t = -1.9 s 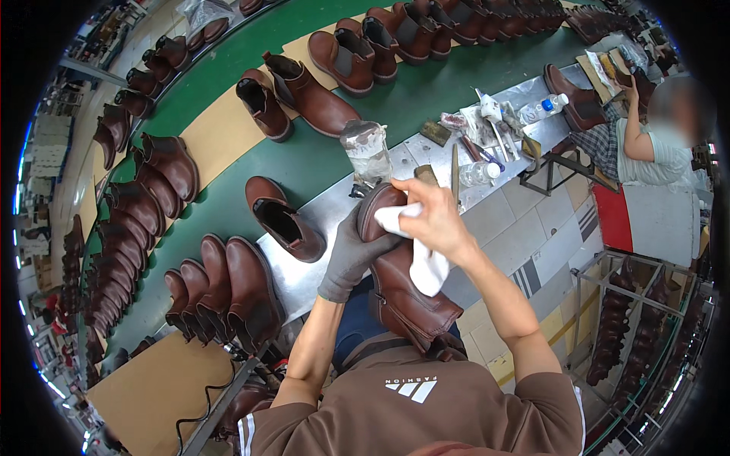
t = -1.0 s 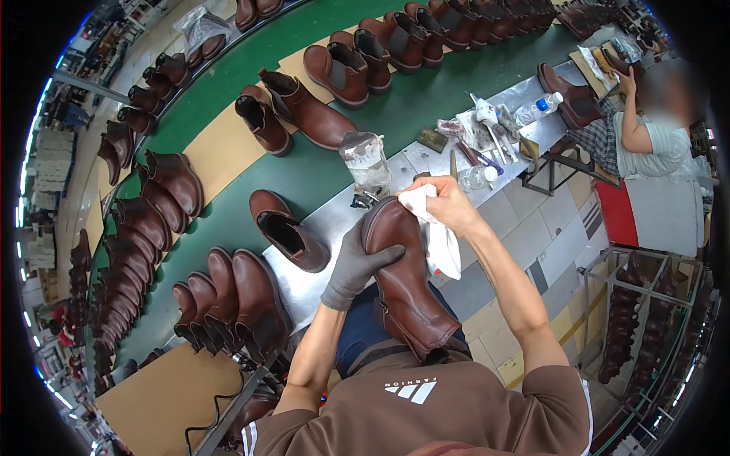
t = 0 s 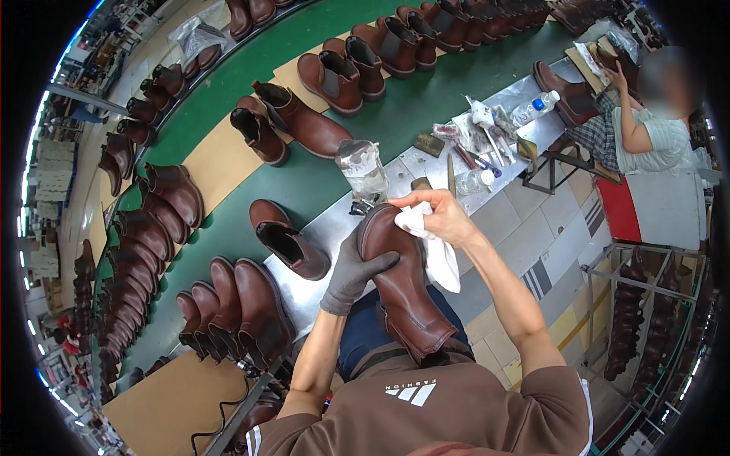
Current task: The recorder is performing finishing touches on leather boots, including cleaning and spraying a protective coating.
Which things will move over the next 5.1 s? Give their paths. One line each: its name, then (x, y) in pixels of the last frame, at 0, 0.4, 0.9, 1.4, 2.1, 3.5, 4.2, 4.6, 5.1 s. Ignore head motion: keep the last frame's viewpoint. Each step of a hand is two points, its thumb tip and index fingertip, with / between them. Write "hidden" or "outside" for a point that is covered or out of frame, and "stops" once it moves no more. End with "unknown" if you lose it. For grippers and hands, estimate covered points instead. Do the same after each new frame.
brown leather ankle boot: (403, 283) (401, 280) (399, 281) (397, 282) (388, 274) (375, 226) stops
white cloth: (435, 244) (433, 248) (422, 249) (428, 246) (442, 215) hidden hidden hidden hidden
spray gun with wrapped cup: (365, 184) (365, 184) (365, 184) (365, 184) (365, 184) (433, 204) (430, 201) (424, 208) (427, 182)
left hand: (397, 259)/(384, 215) (395, 256)/(385, 213) (393, 255)/(385, 213) (389, 254)/(383, 215) (375, 243)/(370, 210) (372, 199)/(329, 182) (373, 206)/(348, 186) (371, 205)/(348, 185) (377, 204)/(337, 183)
right hand: (397, 223)/(389, 204) (398, 226)/(391, 205) (393, 223)/(386, 203) (399, 223)/(386, 207) (427, 174)/(427, 172) (444, 272)/(451, 235) (438, 267)/(443, 233) (439, 274)/(442, 238) (435, 255)/(441, 220)

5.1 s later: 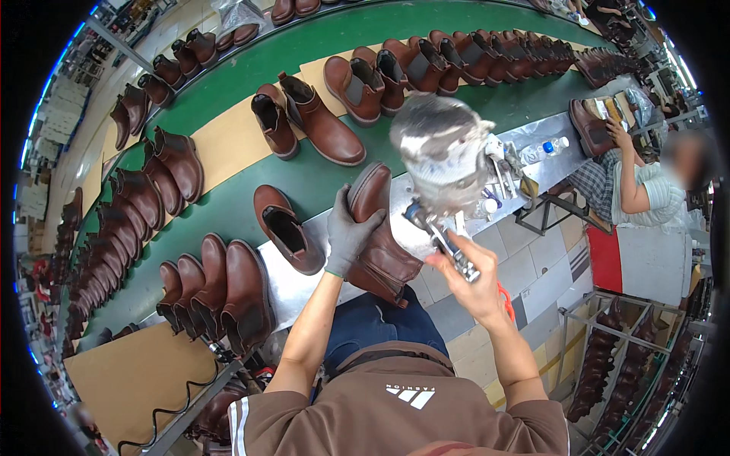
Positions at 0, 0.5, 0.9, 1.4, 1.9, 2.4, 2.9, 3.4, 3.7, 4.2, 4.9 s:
brown leather ankle boot: (378, 237) (376, 236) (380, 231) (382, 228) (376, 226) (368, 231) (361, 231) (361, 232) (362, 233) (362, 232) (361, 227)
spray gun with wrapped cup: (444, 198) (462, 197) (459, 204) (451, 209) (444, 194) (428, 171) (431, 192) (448, 182) (446, 180) (454, 177) (447, 179)
left hand: (383, 213)/(347, 186) (380, 214)/(350, 187) (376, 209)/(360, 186) (382, 208)/(357, 182) (378, 205)/(352, 177) (353, 205)/(347, 186) (334, 202)/(340, 192) unknown
right hand: (434, 269)/(445, 237) (437, 267)/(452, 232) (440, 272)/(452, 242) (446, 276)/(456, 246) (438, 267)/(445, 240) (417, 236)/(428, 244) (417, 255)/(430, 268) (436, 252)/(446, 261) (435, 248)/(445, 260) (443, 250)/(461, 264) (428, 253)/(446, 267)

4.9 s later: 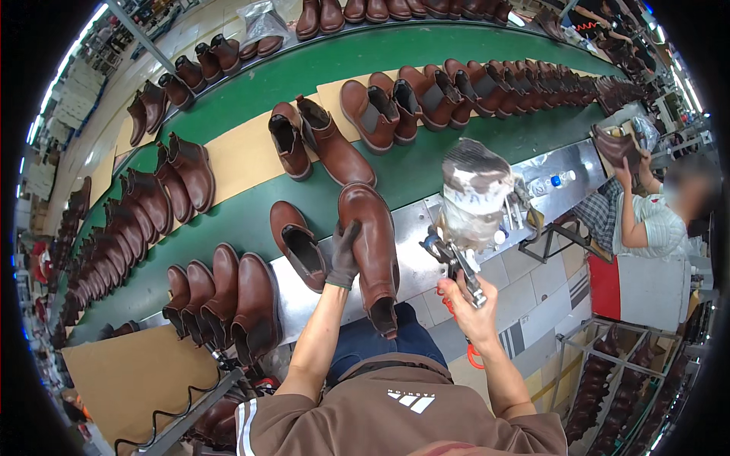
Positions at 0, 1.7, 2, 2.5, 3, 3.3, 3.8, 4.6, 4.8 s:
brown leather ankle boot: (372, 251) (369, 251) (341, 256) (361, 261) (368, 258) (374, 253) (386, 279) (390, 277) (379, 248)
brown leather ankle boot: (298, 244) (298, 244) (286, 256) (332, 277) (336, 277) (339, 272) (348, 264) stops
spray gun with wrapped cup: (469, 226) (414, 212) (380, 206) (380, 206) (380, 206) (386, 204) (189, 248) (194, 217) (217, 214)
left hand: (355, 223)/(356, 212) (362, 254)/(351, 232) (267, 233)/(249, 233) (298, 259)/(294, 250) (325, 246)/(322, 237) (326, 234)/(324, 224) (330, 230)/(329, 219) (336, 236)/(339, 219) (332, 233)/(336, 218)
right hand: (439, 283)/(455, 297) (404, 248)/(413, 253) (370, 254)/(378, 251) (366, 248)/(373, 237) (419, 260)/(438, 248) (411, 252)/(418, 244) (334, 286)/(346, 270) (332, 264)/(355, 270) (364, 268)/(375, 263)

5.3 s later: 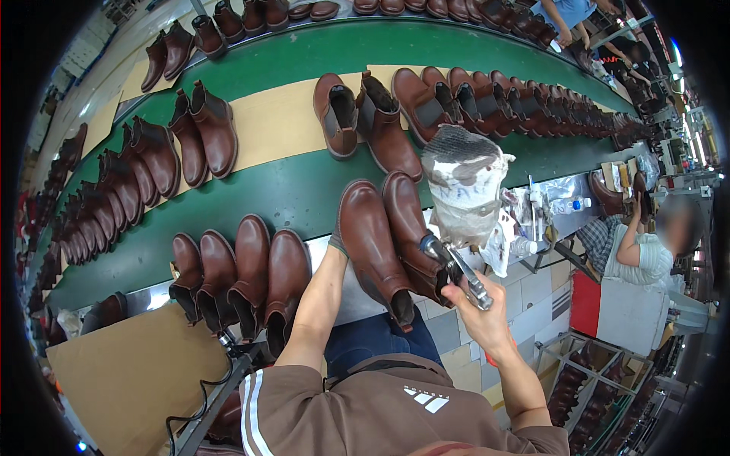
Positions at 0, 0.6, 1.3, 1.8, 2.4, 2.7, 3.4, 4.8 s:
brown leather ankle boot: (412, 234) (402, 247) (418, 277) (401, 256) (404, 248) (409, 243) (415, 244) (405, 252)
brown leather ankle boot: (372, 246) (360, 260) (371, 261) (364, 249) (363, 253) (368, 250) (375, 258) (353, 260)
spray gun with wrapped cup: (462, 221) (472, 203) (450, 189) (436, 204) (462, 196) (472, 193) (466, 185) (458, 216)
left hand: (373, 213)/(376, 198) (372, 231)/(375, 216) (381, 221)/(382, 207) (380, 209)/(380, 196) (386, 217)/(386, 204) (392, 216)/(391, 203) (365, 217)/(371, 205) (322, 229)/(308, 226)
right hand: (442, 286)/(449, 274) (438, 272)/(440, 278) (443, 269)/(442, 256) (425, 277)/(432, 281) (437, 267)/(444, 278) (447, 252)/(448, 250) (458, 262)/(462, 246) (447, 268)/(460, 264)

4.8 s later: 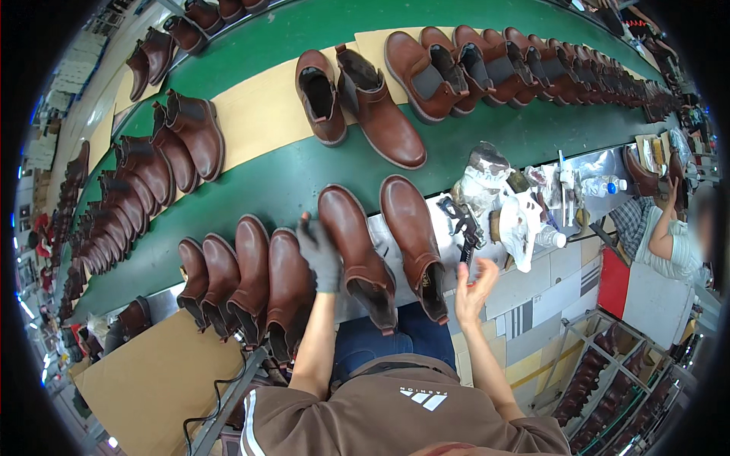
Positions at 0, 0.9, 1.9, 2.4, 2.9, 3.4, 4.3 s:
brown leather ankle boot: (413, 242) (404, 218) (386, 220) (400, 218) (395, 235) (326, 249) (339, 221)
brown leather ankle boot: (356, 253) (364, 263) (349, 244) (351, 253) (346, 269) (364, 301) (390, 208)
spray gun with wrapped cup: (473, 199) (473, 180) (439, 273) (514, 212) (477, 223) (477, 223) (468, 190)
left hand: (318, 224)/(306, 218) (428, 296)/(383, 250) (328, 275)/(361, 242) (335, 281)/(376, 239) (379, 301)/(374, 254) (330, 278)/(332, 251) (356, 238)/(356, 211)
right hand: (460, 261)/(475, 255) (450, 222)/(458, 219) (446, 349)/(450, 317) (478, 284)/(477, 269) (471, 238)/(490, 218) (369, 297)/(368, 284) (457, 242)/(461, 235)

